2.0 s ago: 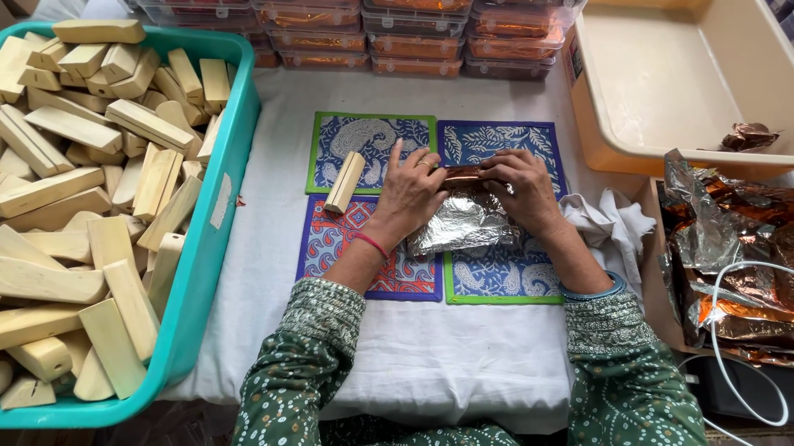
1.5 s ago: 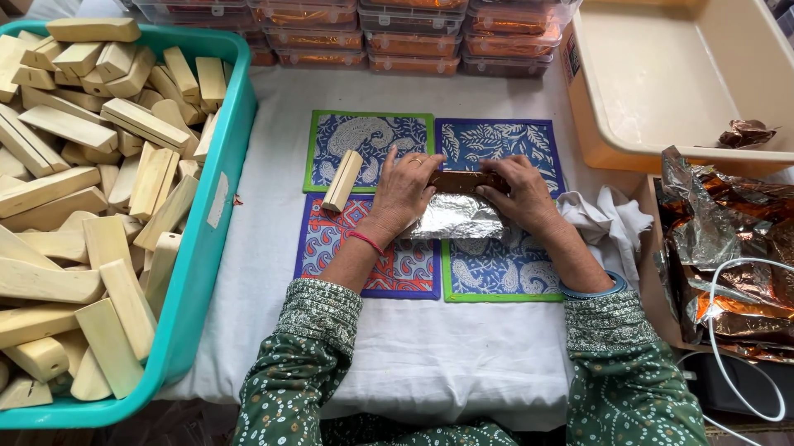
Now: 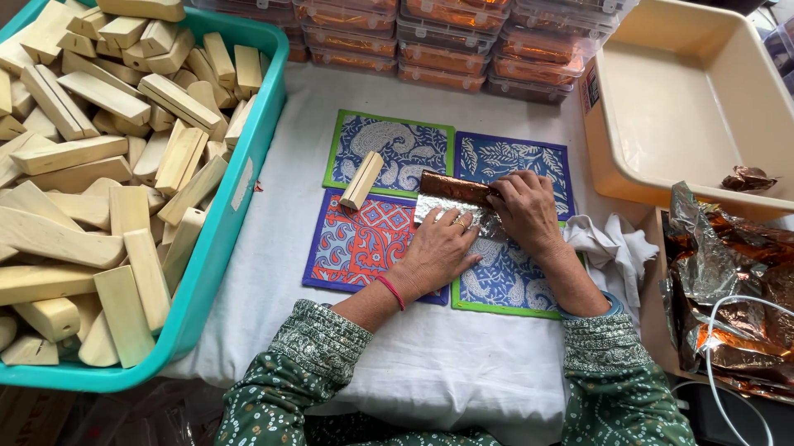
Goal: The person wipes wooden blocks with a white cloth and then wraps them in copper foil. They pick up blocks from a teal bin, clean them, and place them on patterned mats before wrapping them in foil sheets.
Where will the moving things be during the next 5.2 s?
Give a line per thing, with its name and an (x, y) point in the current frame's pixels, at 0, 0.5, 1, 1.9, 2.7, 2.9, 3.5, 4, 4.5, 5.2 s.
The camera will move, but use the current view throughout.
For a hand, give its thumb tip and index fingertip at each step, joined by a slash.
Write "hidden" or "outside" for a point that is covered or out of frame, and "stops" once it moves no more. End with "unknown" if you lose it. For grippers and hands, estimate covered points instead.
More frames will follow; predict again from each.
copper foil-wrapped block: (459, 193) (459, 202) (469, 203) (468, 211) (467, 196) (460, 190) (457, 198) (468, 190) (468, 216) (463, 223)
left hand: (480, 261)/(473, 227) (478, 258)/(472, 230) (447, 197)/(450, 184) (457, 231)/(455, 177) (443, 186)/(430, 174) (434, 180)/(413, 160) (435, 185)/(414, 156) (433, 168)/(417, 140) (449, 230)/(454, 198) (445, 240)/(444, 210)
right hand: (490, 197)/(494, 185) (483, 215)/(489, 205) (489, 218)/(493, 203) (486, 221)/(485, 195) (489, 206)/(489, 196) (494, 214)/(506, 179) (477, 217)/(478, 191) (494, 208)/(495, 187) (487, 228)/(485, 209) (477, 248)/(480, 210)

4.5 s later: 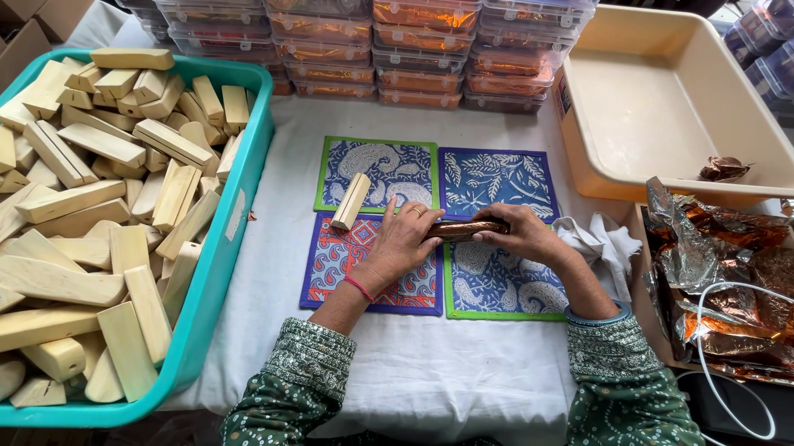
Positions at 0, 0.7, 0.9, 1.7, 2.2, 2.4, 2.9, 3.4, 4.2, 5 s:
copper foil-wrapped block: (457, 229) (452, 236) (451, 233) (454, 236) (452, 237) (447, 236) (421, 232) (426, 233) (415, 233) (399, 228)
grooved wooden block: (351, 201) (351, 201) (351, 201) (351, 201) (351, 201) (351, 201) (351, 201) (351, 201) (351, 201) (321, 173)
left hand: (439, 244)/(442, 212) (436, 254)/(433, 225) (440, 236)/(432, 208) (438, 224)/(433, 211) (439, 249)/(437, 228) (437, 256)/(434, 225) (405, 245)/(405, 227) (406, 240)/(402, 227) (393, 220)/(384, 205) (328, 184)/(313, 182)
right hand: (475, 239)/(473, 221) (468, 259)/(468, 222) (470, 248)/(469, 226) (472, 226)/(478, 217) (466, 248)/(470, 228) (469, 246)/(469, 228) (441, 246)/(445, 229) (445, 251)/(459, 238) (437, 253)/(439, 220) (428, 243)/(428, 222)

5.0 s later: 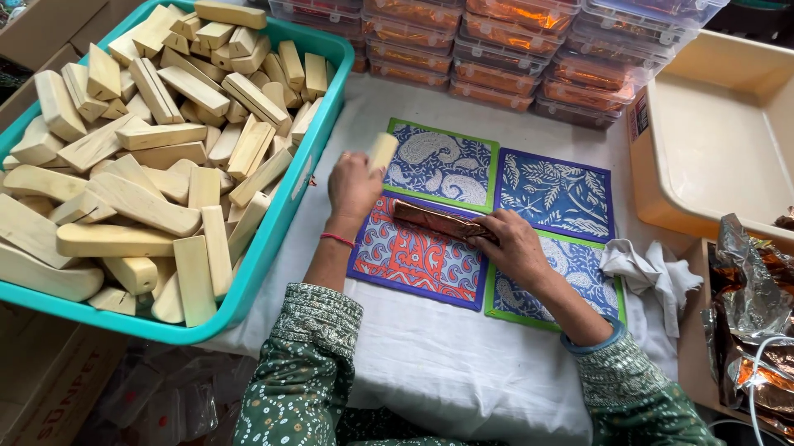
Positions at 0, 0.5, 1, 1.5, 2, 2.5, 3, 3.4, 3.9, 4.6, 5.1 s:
copper foil-wrapped block: (440, 223) (410, 209) stops
grooved wooden block: (380, 156) (395, 156) (404, 151) (503, 167) (574, 239) (553, 240) (551, 239) (551, 242) hidden hidden (610, 230)
copper and silver foil sheet: (752, 291) (752, 291) (752, 291) (752, 291) (752, 291) (741, 278) outside (782, 152) (561, 208) (537, 199) (540, 210)
left hand: (382, 169)/(367, 164) (375, 154)/(365, 143) (391, 165)/(381, 150) (477, 174)/(470, 160) (522, 243)/(525, 229) (514, 250)/(522, 227) (513, 249)/(522, 225) (515, 249)/(524, 226) (497, 196)/(497, 194) (491, 206)/(491, 186) (498, 220)/(488, 194)
right hand: (472, 241)/(475, 221) (437, 220)/(441, 203) (433, 227)/(438, 194) (517, 204)/(540, 153) (560, 264)/(567, 248) (741, 286)/(769, 281) outside (736, 191)/(752, 202) (498, 240)/(499, 224) (542, 268)/(554, 246) (604, 255)/(626, 252)

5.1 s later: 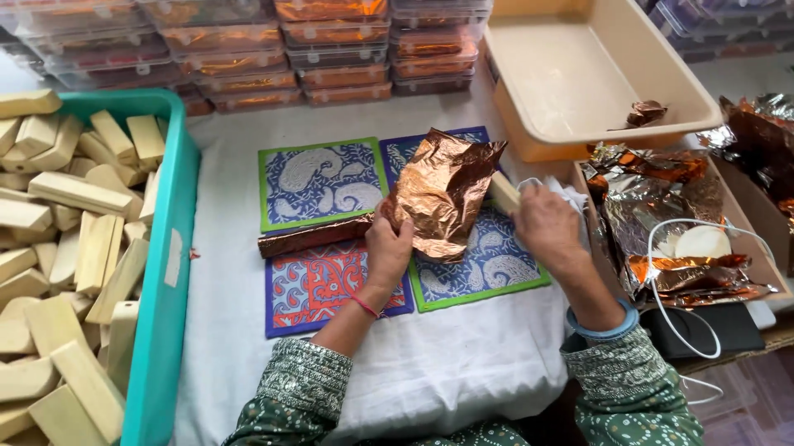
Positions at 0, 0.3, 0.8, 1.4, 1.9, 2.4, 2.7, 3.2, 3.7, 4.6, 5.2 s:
grooved wooden block: (505, 193) (522, 173) (512, 203) (509, 204) (523, 162) (463, 165) (426, 191) (441, 183) (427, 185) (433, 186) (438, 179)
copper and silver foil sheet: (442, 193) (445, 201) (448, 192) (447, 187) (447, 217) (435, 235) (426, 240) (429, 242) (430, 245) (432, 247) (449, 241)
left hand: (407, 216)/(389, 194) (417, 223)/(392, 194) (465, 277)/(451, 231) (413, 193)/(418, 188) (420, 265)/(420, 258) (413, 287)/(419, 279) (412, 290)/(416, 283) (413, 290)/(417, 284) (413, 293)/(418, 284) (416, 193)/(413, 173) (415, 192)/(413, 169)
right hand: (513, 212)/(530, 203) (528, 196)/(547, 191) (518, 220)/(534, 212) (515, 222)/(529, 211) (519, 185)/(536, 177) (466, 185)/(482, 172) (435, 209)/(440, 190) (451, 198)/(453, 179) (441, 198)/(438, 178) (460, 171)/(463, 160) (460, 164)/(462, 161)

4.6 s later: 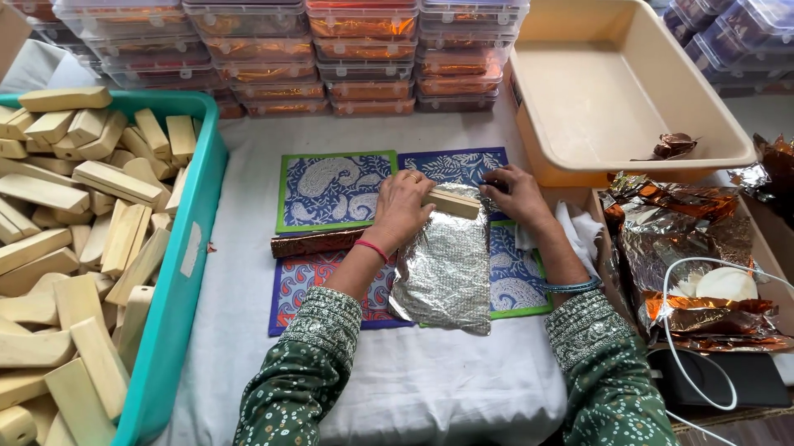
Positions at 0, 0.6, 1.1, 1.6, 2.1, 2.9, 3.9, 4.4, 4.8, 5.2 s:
grooved wooden block: (450, 202) (456, 196) (460, 200) (459, 199) (458, 199) (459, 195) (464, 193) (467, 200) stops
copper and silver foil sheet: (444, 263) (462, 258) (463, 259) (465, 258) (457, 256) (465, 254) (453, 253) (457, 253) stops
left hand: (433, 208)/(431, 188) (432, 207)/(431, 184) (443, 202)/(448, 157) (444, 205)/(435, 180) (433, 200)/(430, 177) (422, 184)/(424, 176) (444, 195)/(457, 158) (442, 186)/(444, 188) (445, 196)/(449, 185) (439, 207)/(442, 195)
right hand: (479, 189)/(482, 179) (478, 182)/(481, 179) (477, 194)/(474, 190) (476, 196)/(472, 185) (474, 202)/(477, 190) (471, 207)/(473, 183) (471, 205)/(478, 184) (483, 202)/(482, 194) (476, 191)/(481, 185) (475, 196)/(479, 187)

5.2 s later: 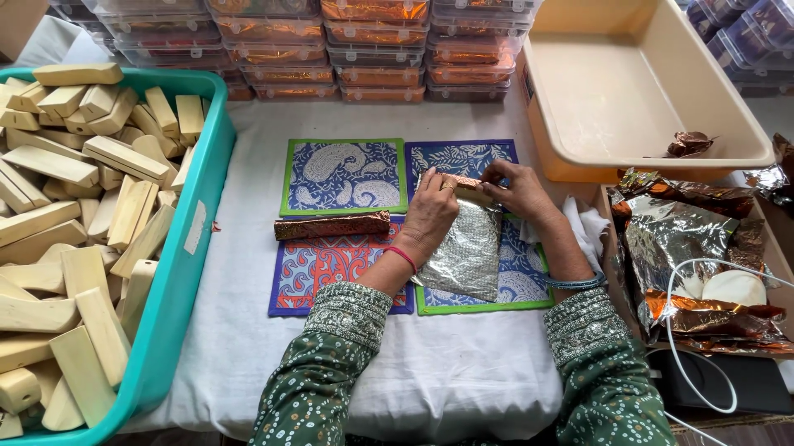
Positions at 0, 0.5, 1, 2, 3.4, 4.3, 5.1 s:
grooved wooden block: (471, 195) (470, 194) (454, 189) (454, 192) (463, 199) hidden hidden
left hand: (442, 198)/(446, 187) (446, 207)/(448, 202) (451, 216)/(458, 202) (479, 238)/(472, 212) (464, 228)/(453, 208) (442, 196)/(455, 177) (440, 195)/(444, 177)

